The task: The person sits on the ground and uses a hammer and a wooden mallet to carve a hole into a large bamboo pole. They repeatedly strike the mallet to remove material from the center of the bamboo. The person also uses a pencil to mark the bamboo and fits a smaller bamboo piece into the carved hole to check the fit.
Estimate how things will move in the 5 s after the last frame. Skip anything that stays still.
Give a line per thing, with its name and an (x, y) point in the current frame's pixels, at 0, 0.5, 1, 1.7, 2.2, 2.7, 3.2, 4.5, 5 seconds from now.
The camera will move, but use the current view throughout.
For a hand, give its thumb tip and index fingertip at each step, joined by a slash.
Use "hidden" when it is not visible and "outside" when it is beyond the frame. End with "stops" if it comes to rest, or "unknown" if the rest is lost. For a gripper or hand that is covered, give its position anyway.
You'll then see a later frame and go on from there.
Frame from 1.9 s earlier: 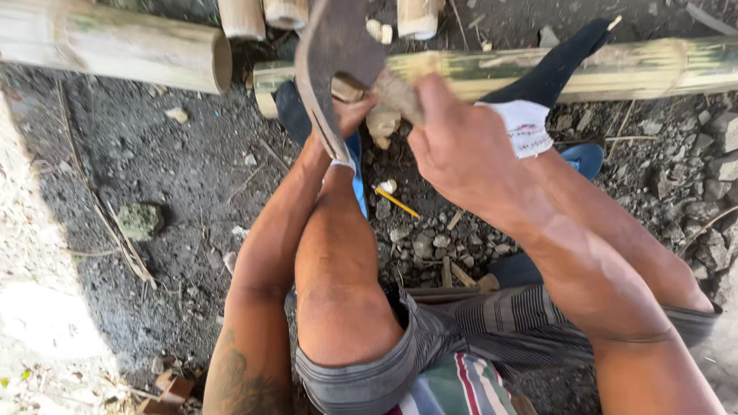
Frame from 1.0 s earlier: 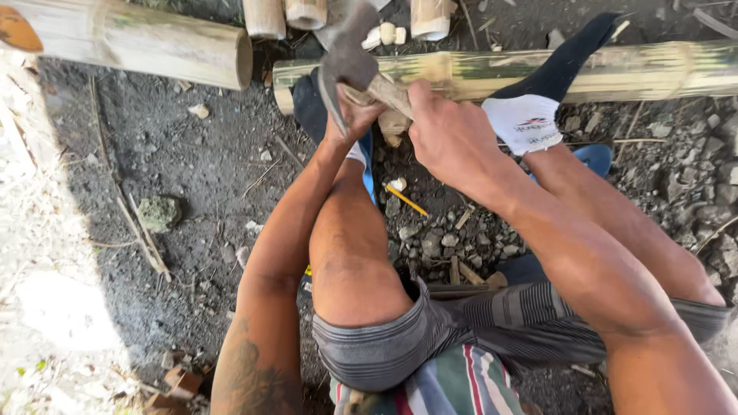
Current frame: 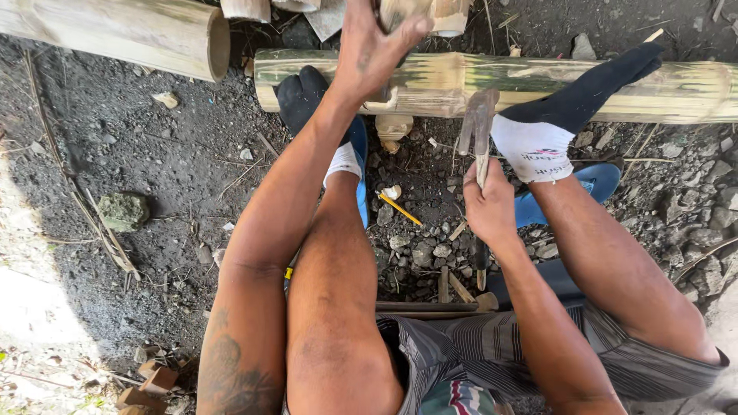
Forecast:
claw hammer with wooden handle: (481, 156) (506, 138) (541, 37) (493, 5) (448, 40) (434, 77) (503, 112) (438, 113) (423, 119)
chisel with wooden handle: (398, 23) (389, 61) (397, 46) (414, 15) (410, 40) (396, 72) (373, 44) (401, 84) (384, 76)
left hand: (408, 17)/outside outside/(393, 13) unknown
right hand: (471, 176)/(473, 173) (491, 157)/(496, 154) (528, 56)/(535, 24) (515, 66)/(539, 37) (483, 91)/(497, 65) (462, 120)/(469, 99) (497, 145)/(498, 137) (470, 165)/(488, 141) (449, 161)/(456, 143)

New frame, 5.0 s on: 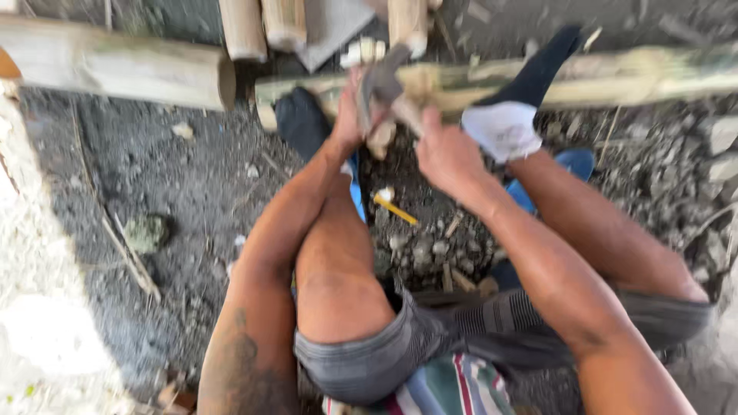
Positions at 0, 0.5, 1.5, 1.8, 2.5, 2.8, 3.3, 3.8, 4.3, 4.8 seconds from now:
claw hammer with wooden handle: (401, 107) (462, 119) (455, 92) (417, 90) (447, 126) (470, 144) (482, 106) (479, 105) (472, 111) (491, 124)
chisel with wooden handle: (364, 74) (343, 60) (380, 96) (373, 90) (358, 77) (351, 62) (377, 74) (386, 85) (385, 96) (381, 98)
left hand: (385, 96)/(367, 58) (369, 56)/(347, 31) (411, 112)/(403, 68) (406, 107)/(401, 78) (384, 86)/(362, 60) (381, 68)/(362, 42) (400, 79)/(394, 62) (402, 101)/(399, 74) (407, 115)/(402, 84) (392, 120)/(397, 89)
right hand: (429, 140)/(432, 125) (460, 145)/(470, 139) (465, 133)/(481, 110) (443, 126)/(452, 105) (446, 151)/(452, 141) (468, 171)/(470, 166) (475, 141)/(483, 129) (479, 139)/(495, 122) (466, 150)/(481, 127) (464, 144)/(476, 123)

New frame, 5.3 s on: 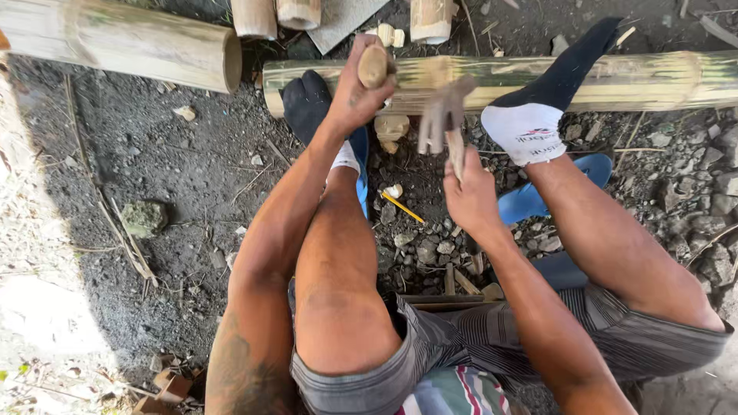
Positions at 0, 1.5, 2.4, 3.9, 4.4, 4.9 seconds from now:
claw hammer with wooden handle: (454, 141) (362, 68) (408, 99) (473, 144) (458, 84) (399, 97)
chisel with wooden handle: (374, 69) (338, 88) hidden (370, 66) (372, 75) (373, 90)
left hand: (395, 87)/(385, 60) (378, 88)/(367, 73) (384, 117)/(377, 98) (399, 70)/(385, 47) (401, 83)/(390, 57) (397, 100)/(378, 62)
right hand: (449, 170)/(455, 160) (405, 110)/(413, 78) (441, 151)/(452, 126) (458, 162)/(462, 162) (463, 120)/(468, 89) (433, 122)/(436, 97)

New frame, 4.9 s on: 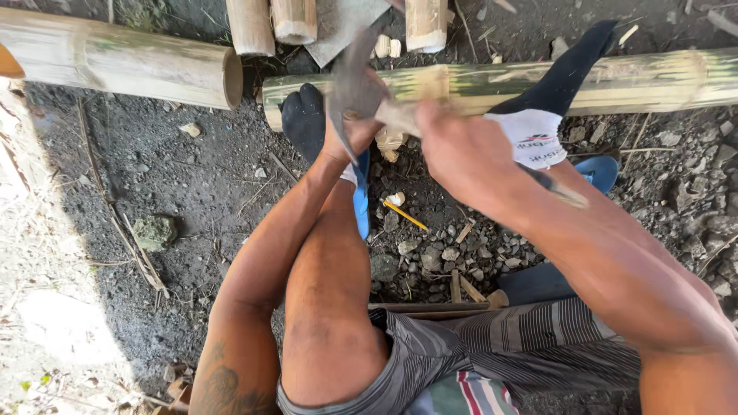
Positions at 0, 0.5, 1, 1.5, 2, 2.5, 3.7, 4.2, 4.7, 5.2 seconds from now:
claw hammer with wooden handle: (394, 115) (394, 137) (387, 152) (480, 153) (419, 150) (427, 175) (399, 81) (378, 109) (410, 147) (479, 144)
chisel with wooden handle: (370, 103) (372, 116) (373, 129) (374, 148) (321, 91) (345, 103) (343, 98) (354, 101) (366, 104) (379, 107)
left hand: (396, 111)/(375, 73) (392, 130)/(384, 106) (375, 142)/(374, 97) (388, 153)/(391, 134) (353, 107)/(348, 92) (356, 108)/(355, 96) (373, 101)/(358, 79) (365, 119)/(344, 85) (373, 133)/(366, 112) (411, 123)/(396, 90)
right hand: (430, 140)/(433, 115) (423, 154)/(427, 137) (420, 162)/(423, 151) (473, 175)/(487, 165) (426, 183)/(432, 159) (425, 190)/(437, 178) (429, 124)/(440, 95) (416, 148)/(425, 116) (424, 170)/(434, 145) (469, 172)/(485, 158)

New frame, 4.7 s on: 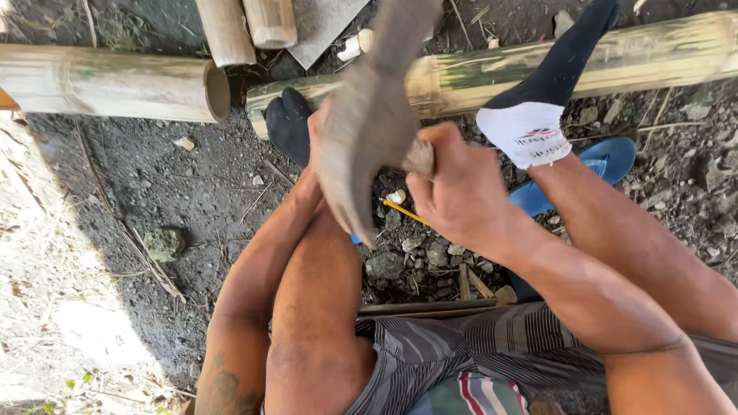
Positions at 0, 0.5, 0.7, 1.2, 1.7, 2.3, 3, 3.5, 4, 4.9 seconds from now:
claw hammer with wooden handle: (398, 144) (476, 134) (443, 187) (436, 219) (424, 248) (394, 275) (419, 223) (394, 252) (408, 233) (421, 244)
chisel with wooden handle: (354, 96) (367, 99) (389, 157) (347, 144) (367, 171) (375, 165) (386, 157) (391, 167) (374, 159) (397, 163)
left hand: (366, 125)/(359, 103) (403, 114)/(384, 79) (402, 176)/(408, 149) (357, 164)/(349, 127) (356, 207)/(371, 203) (368, 195)/(384, 187) (379, 185)/(404, 175) (378, 180)/(407, 173) (363, 181)/(385, 174) (386, 184)/(407, 168)
right hand: (415, 167)/(423, 141) (466, 165)/(482, 148) (443, 199)/(453, 179) (438, 229)/(444, 214) (428, 263)/(445, 246) (399, 293)/(422, 269) (413, 251)/(437, 239) (407, 263)/(429, 251) (409, 246)/(431, 235) (422, 260)/(449, 251)

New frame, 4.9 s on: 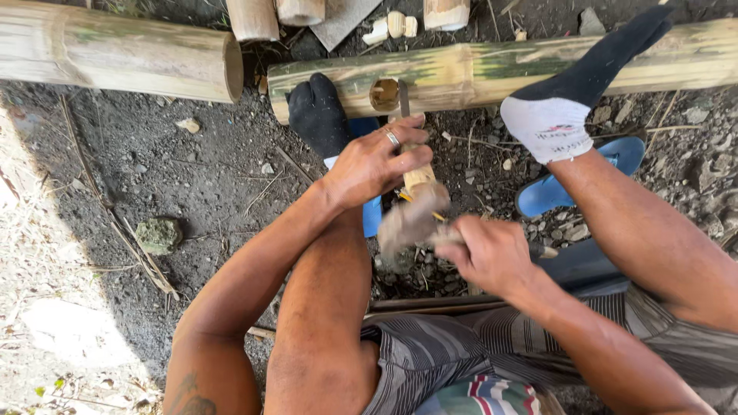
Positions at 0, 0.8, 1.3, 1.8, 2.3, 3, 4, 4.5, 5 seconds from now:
claw hammer with wooden handle: (436, 233) (466, 307) (437, 230) (452, 266) (452, 204) (451, 242) (476, 220) (452, 235) (449, 248)
chisel with wooden handle: (413, 150) (416, 143) (400, 155) (413, 144) (413, 139) (414, 140) (386, 43) (416, 146) (397, 155)
left hand: (399, 171)/(425, 155) (408, 161)/(431, 143) (403, 184)/(424, 184) (414, 173)/(441, 171) (420, 171)/(441, 160) (411, 161)/(433, 146) (415, 78)/(380, 20) (420, 158)/(444, 144) (411, 175)/(429, 169)
right hand: (437, 249)/(464, 239) (454, 242)/(463, 236) (436, 246)/(456, 235) (443, 273)/(468, 257) (456, 238)/(467, 227) (448, 229)/(463, 219) (473, 232)/(479, 221) (450, 250)/(463, 234) (446, 263)/(466, 245)

